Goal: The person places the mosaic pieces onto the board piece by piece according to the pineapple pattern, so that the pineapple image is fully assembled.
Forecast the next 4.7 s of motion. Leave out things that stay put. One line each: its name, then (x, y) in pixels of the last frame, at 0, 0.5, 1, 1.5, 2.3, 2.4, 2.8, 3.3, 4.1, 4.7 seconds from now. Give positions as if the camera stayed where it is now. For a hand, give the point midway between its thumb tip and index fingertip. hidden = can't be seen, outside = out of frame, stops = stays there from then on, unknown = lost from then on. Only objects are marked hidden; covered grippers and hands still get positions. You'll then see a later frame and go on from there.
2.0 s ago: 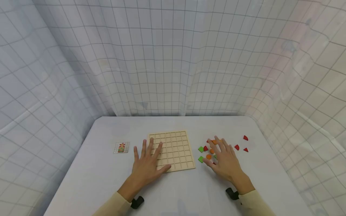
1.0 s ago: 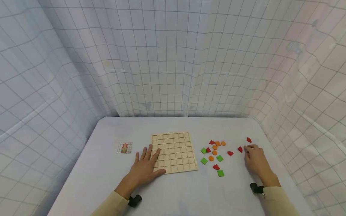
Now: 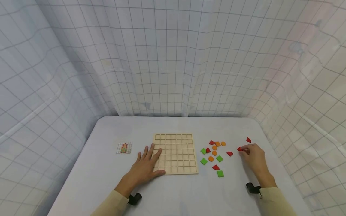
red triangle tile: (242, 150) (219, 145) (199, 142) (185, 140) (175, 141) stops
right hand: (234, 151) (214, 145) (192, 142) (178, 140) (169, 138) (168, 139) (168, 139) (169, 143) (185, 142) (205, 141)

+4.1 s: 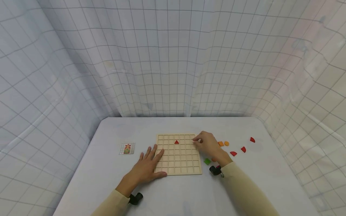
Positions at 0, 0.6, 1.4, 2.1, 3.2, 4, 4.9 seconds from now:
orange square tile: (221, 144) (221, 143) (221, 143) (220, 142) (197, 144) (184, 147) (177, 147)
right hand: (188, 142) (208, 141) (213, 144) (212, 142) (190, 144) (177, 147) (169, 148)

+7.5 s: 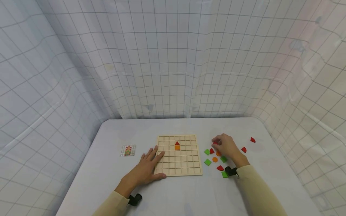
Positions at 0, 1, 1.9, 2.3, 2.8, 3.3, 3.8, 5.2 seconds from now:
red quarter-circle tile: (215, 143) (214, 141) (204, 140) (197, 143) (190, 145) (186, 146) (183, 147) (183, 147)
right hand: (206, 144) (205, 142) (195, 142) (188, 144) (182, 146) (178, 149) (177, 148) (192, 146)

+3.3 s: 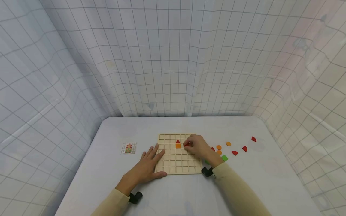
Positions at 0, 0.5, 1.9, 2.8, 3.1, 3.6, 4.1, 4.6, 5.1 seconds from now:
red quarter-circle tile: (213, 149) (213, 149) hidden (213, 149) (213, 150) (213, 149) (211, 146) (203, 147) (194, 147)
right hand: (178, 147) (178, 146) (193, 145) (205, 151) (205, 151) (205, 150) (203, 147) (195, 149) (187, 149)

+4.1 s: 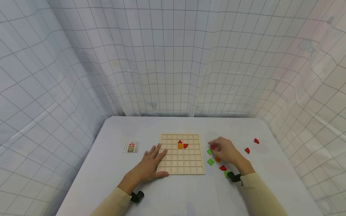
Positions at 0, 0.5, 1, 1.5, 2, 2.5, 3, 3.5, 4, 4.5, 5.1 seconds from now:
red quarter-circle tile: (213, 147) (205, 148) (196, 148) (186, 147) (178, 146) (175, 146) stops
right hand: (205, 148) (198, 149) (189, 149) (179, 148) (171, 147) (168, 148) (169, 147) (169, 147) (176, 145) (191, 145) (209, 145)

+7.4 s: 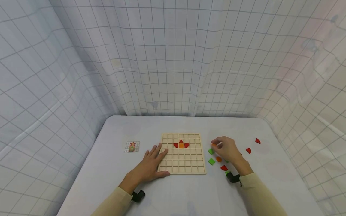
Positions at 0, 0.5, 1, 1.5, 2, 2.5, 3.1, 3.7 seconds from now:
orange round tile: (214, 145) (208, 147) (202, 148) (196, 150) (189, 151) (186, 151) (183, 151) (182, 150)
right hand: (206, 145) (201, 147) (195, 149) (188, 150) (183, 152) (178, 152) stops

